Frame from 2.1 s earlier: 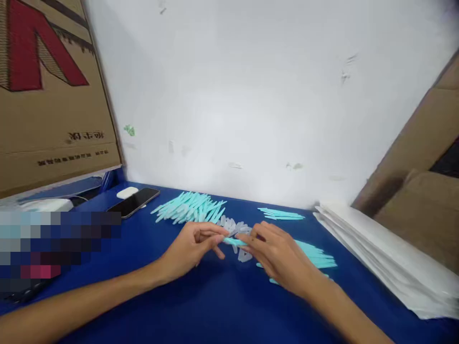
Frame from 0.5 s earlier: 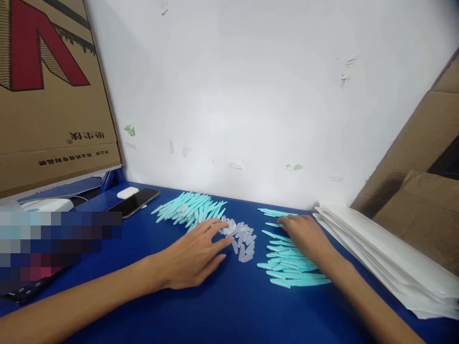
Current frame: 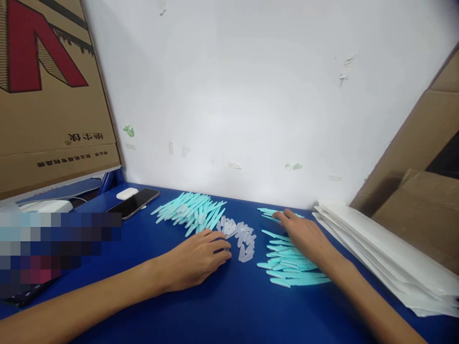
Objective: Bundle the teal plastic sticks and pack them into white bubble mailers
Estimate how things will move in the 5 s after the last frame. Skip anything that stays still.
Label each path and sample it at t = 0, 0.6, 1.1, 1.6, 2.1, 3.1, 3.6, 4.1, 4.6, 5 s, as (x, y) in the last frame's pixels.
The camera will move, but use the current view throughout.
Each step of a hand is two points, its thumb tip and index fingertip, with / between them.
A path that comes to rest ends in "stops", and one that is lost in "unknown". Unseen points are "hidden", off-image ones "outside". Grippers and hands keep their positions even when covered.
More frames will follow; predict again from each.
teal plastic stick: (275, 219) (247, 230) (242, 237) (242, 248) (216, 198) hidden hidden hidden hidden hidden
teal plastic stick: hidden hidden hidden hidden hidden hidden (272, 214) (258, 221) (244, 240) (243, 241)
small translucent cap: hidden (226, 227) (226, 231) (226, 244) hidden hidden hidden hidden hidden hidden
left hand: (221, 261)/(231, 260) (223, 228)/(225, 227) (224, 227)/(224, 226) (230, 245)/(228, 246) (199, 209)/(204, 204) (218, 248)/(233, 232) (218, 248)/(233, 243) (221, 246)/(226, 248) (220, 241)/(226, 239) (217, 239)/(228, 237)
right hand: (291, 224)/(276, 218) (258, 236)/(247, 227) (251, 242)/(240, 233) (243, 254)/(231, 239) (281, 217)/(273, 210) (287, 222)/(274, 216) (278, 219)/(271, 214) (265, 227)/(257, 226) (249, 243)/(244, 242) (250, 244)/(245, 245)

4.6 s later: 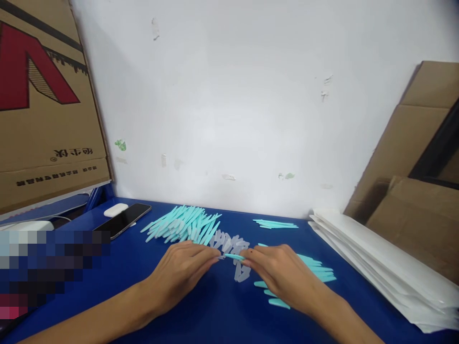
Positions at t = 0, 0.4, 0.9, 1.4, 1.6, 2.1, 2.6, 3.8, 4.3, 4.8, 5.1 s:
teal plastic stick: (240, 257) (239, 259) (236, 260) (234, 263) (231, 275) (227, 227) hidden hidden hidden hidden hidden
teal plastic stick: hidden hidden hidden hidden hidden hidden hidden (265, 224) (241, 252) (231, 264) (234, 258)
small translucent cap: (222, 256) (223, 256) (223, 258) (220, 260) (217, 251) (211, 230) hidden hidden hidden hidden hidden
small translucent cap: hidden hidden hidden hidden hidden hidden hidden (223, 286) (221, 258) (218, 260) (218, 255)
left hand: (214, 260)/(221, 257) (211, 258)/(222, 255) (212, 262)/(222, 260) (214, 264)/(223, 258) (214, 275)/(229, 275) (197, 234)/(209, 229) (161, 215)/(158, 223) (213, 283)/(228, 289) (213, 264)/(222, 257) (209, 260)/(218, 256) (206, 256)/(216, 253)
right hand: (245, 261)/(240, 259) (246, 262)/(241, 263) (245, 263)/(242, 270) (242, 269)/(239, 274) (235, 282)/(235, 290) (268, 229)/(262, 226) (283, 234)/(275, 225) (273, 232)/(265, 228) (252, 251)/(250, 258) (245, 264)/(237, 266) (248, 259)/(243, 264)

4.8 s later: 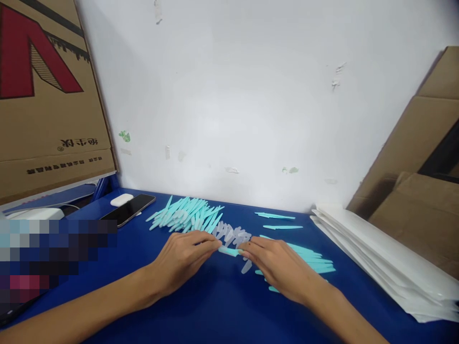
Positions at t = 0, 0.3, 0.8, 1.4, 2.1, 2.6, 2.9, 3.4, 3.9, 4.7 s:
teal plastic stick: (234, 252) (237, 247) (231, 258) (217, 215) hidden hidden hidden hidden hidden hidden
teal plastic stick: (283, 226) (283, 226) (283, 226) (283, 226) (283, 226) (274, 227) (272, 227) (249, 237) (242, 250) (241, 244)
left hand: (213, 248)/(221, 244) (210, 244)/(220, 242) (215, 258)/(225, 257) (202, 224)/(203, 222) (186, 210)/(180, 216) (217, 260)/(226, 240) (216, 262)/(226, 247) (213, 254)/(225, 252) (219, 250)/(225, 247) (218, 249)/(226, 244)
right hand: (247, 253)/(239, 255) (250, 248)/(245, 253) (239, 262)/(234, 267) (271, 222)/(265, 209) (287, 232)/(276, 227) (288, 231)/(271, 224) (279, 230)/(268, 222) (255, 239)/(248, 237) (249, 251)/(240, 249) (248, 247)/(241, 244)

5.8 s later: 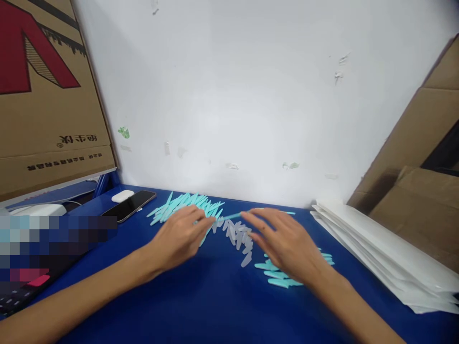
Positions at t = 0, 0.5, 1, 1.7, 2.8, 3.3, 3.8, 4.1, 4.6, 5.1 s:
teal plastic stick: hidden hidden hidden (269, 221) (242, 232) (240, 233) (236, 238) (227, 212) hidden hidden
small translucent cap: hidden hidden hidden (219, 251) (218, 230) (220, 232) (223, 237) hidden hidden hidden
left hand: (207, 226)/(214, 222) (165, 206)/(163, 214) (210, 240)/(221, 225) (215, 250)/(219, 252) (209, 232)/(220, 227) (209, 234)/(223, 229) (208, 237)/(228, 232) (194, 214)/(207, 210) (174, 204)/(169, 213) (210, 241)/(218, 227)
right hand: (251, 235)/(243, 215) (267, 222)/(261, 212) (273, 222)/(272, 210) (275, 223)/(272, 222) (256, 234)/(250, 231) (254, 236)/(249, 234) (252, 240)/(242, 241) (252, 232)/(243, 215) (264, 224)/(255, 217) (263, 225)/(255, 220)

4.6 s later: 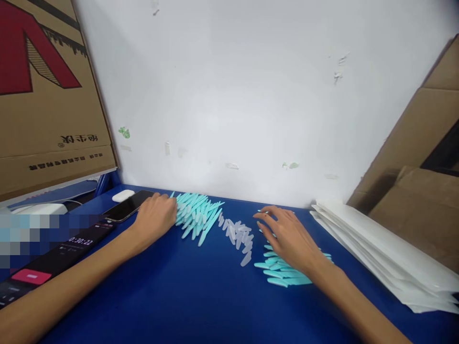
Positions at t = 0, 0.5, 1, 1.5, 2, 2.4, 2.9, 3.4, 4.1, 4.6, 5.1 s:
teal plastic stick: (276, 212) (276, 212) (276, 212) (276, 212) (273, 220) (269, 222) (252, 225) (246, 229) (242, 228) (233, 238) (226, 215)
teal plastic stick with clear cap: (208, 228) (210, 230) (212, 232) (214, 234) (215, 230) (214, 228) (211, 237) stops
small translucent cap: hidden hidden hidden hidden hidden hidden hidden (221, 228) (222, 227) (220, 238) (210, 219)
left hand: (174, 204)/(169, 212) (210, 240)/(218, 227) (208, 236)/(218, 220) (210, 244)/(225, 231) (218, 268)/(229, 262) (212, 255)/(222, 258) (214, 245)/(228, 244) (214, 232)/(221, 230) (215, 230)/(216, 229) (220, 240)/(223, 239) (206, 223)/(211, 220)
right hand: (264, 224)/(255, 217) (263, 225)/(255, 220) (262, 226)/(255, 222) (276, 217)/(272, 209) (281, 221)/(272, 219) (274, 223)/(275, 225) (261, 226)/(256, 224) (258, 231)/(251, 227) (258, 233)/(248, 227) (250, 243)/(238, 238) (263, 224)/(253, 215)

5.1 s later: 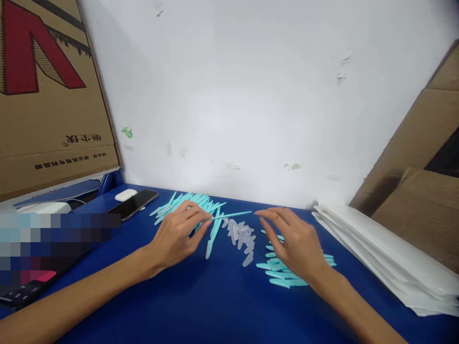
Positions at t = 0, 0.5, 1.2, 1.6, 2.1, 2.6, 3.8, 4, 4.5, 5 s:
teal plastic stick: hidden hidden (274, 235) (271, 235) (270, 233) (264, 223) (244, 236) (242, 235) (237, 241) (233, 242)
teal plastic stick with clear cap: (213, 237) (213, 237) (214, 229) stops
small translucent cap: hidden hidden hidden hidden (226, 221) (221, 234) (227, 237) (228, 236) (226, 240) hidden
left hand: (208, 223)/(213, 220) (181, 202)/(179, 206) (218, 252)/(226, 233) (206, 239)/(227, 222) (210, 240)/(229, 226) (216, 243)/(223, 244) (223, 238)/(228, 236) (224, 238)/(228, 236) (226, 242)/(231, 239) (221, 246)/(231, 241)
right hand: (265, 225)/(256, 215) (264, 225)/(254, 221) (271, 223)/(266, 222) (274, 233)/(275, 238) (275, 230)/(275, 235) (274, 227)/(266, 225) (253, 240)/(244, 234) (253, 238)/(243, 232) (249, 245)/(237, 237) (242, 249)/(234, 232)

